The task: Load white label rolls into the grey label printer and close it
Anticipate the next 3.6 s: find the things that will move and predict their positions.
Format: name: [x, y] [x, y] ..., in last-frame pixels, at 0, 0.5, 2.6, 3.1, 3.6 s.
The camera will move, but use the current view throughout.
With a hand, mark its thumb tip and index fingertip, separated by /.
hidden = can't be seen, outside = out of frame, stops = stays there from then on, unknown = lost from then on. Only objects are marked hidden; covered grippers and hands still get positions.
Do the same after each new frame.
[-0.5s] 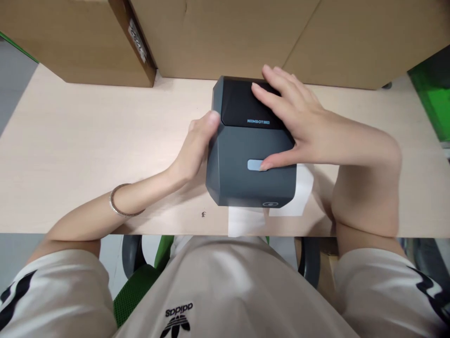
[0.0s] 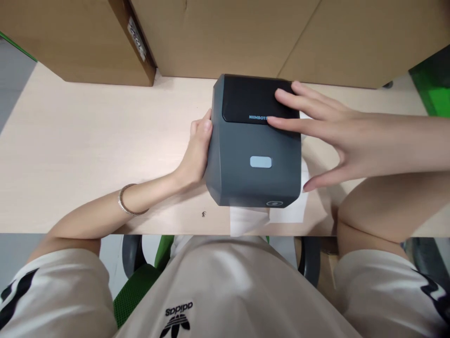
grey label printer's hinged lid: [257, 139] [287, 32] [263, 36] stops
small white label roll: hidden [243, 140] [317, 143] [315, 148] hidden
right hand: [303, 180]/[270, 117] [333, 32]/outside [317, 115]/[323, 133] unknown

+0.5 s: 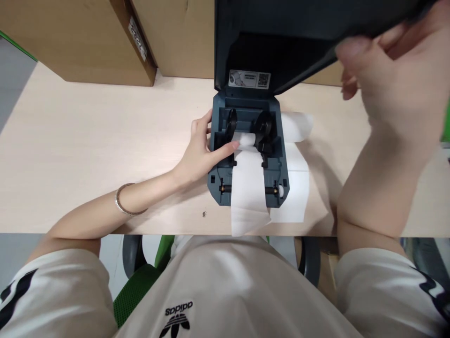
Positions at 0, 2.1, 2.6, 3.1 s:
grey label printer's hinged lid: [288, 33] [264, 36] stops
small white label roll: [244, 140] [317, 143] [316, 148] hidden
left hand: [237, 146]/[222, 110] [224, 142]/[226, 113] [223, 139]/[226, 118] [226, 137]/[224, 114]
right hand: [334, 33]/outside [318, 115]/[323, 133] unknown

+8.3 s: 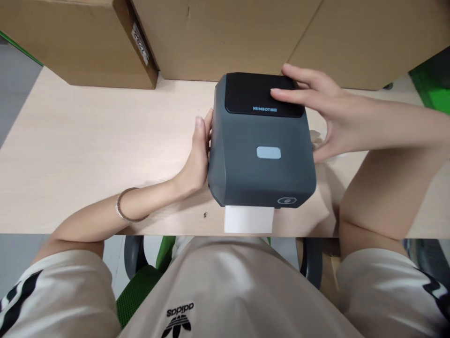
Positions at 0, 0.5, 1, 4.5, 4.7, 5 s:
grey label printer's hinged lid: [264, 139] [282, 34] [267, 36] stops
small white label roll: [313, 148] [313, 148] [313, 148] hidden [259, 113] [240, 127]
right hand: [305, 167]/[269, 94] [332, 12]/[301, 61] [291, 72]/[297, 60] unknown

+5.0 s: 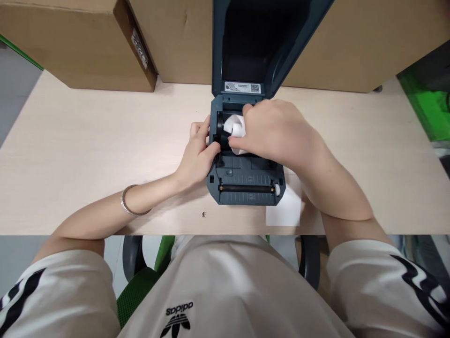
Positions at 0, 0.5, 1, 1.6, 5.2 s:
small white label roll: [237, 128] [237, 134] [237, 139] [235, 139] [240, 141]

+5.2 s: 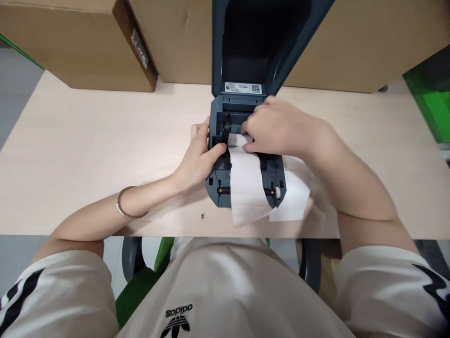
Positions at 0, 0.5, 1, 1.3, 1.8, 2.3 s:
small white label roll: [240, 142] [317, 126] [317, 140] [316, 144] hidden hidden
large white label roll: [291, 129] [291, 129] [291, 129] [291, 129] [300, 126] [320, 119]
left hand: [221, 148]/[224, 119] [220, 145]/[226, 127] stops
right hand: [244, 141]/[250, 142] [289, 141]/[302, 114] [301, 143]/[311, 146] [294, 143]/[300, 144] unknown

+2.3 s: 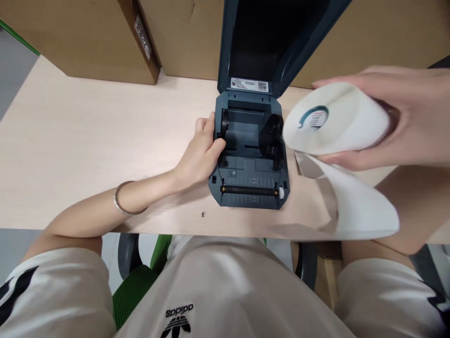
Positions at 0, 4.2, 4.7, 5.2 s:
grey label printer's hinged lid: [271, 39] [257, 144] [329, 46] [275, 25]
large white label roll: [335, 118] hidden [247, 131] [247, 131]
right hand: [310, 147]/[296, 95] [298, 154]/[278, 95] [324, 91]/[329, 87] [342, 9]/[316, 67]

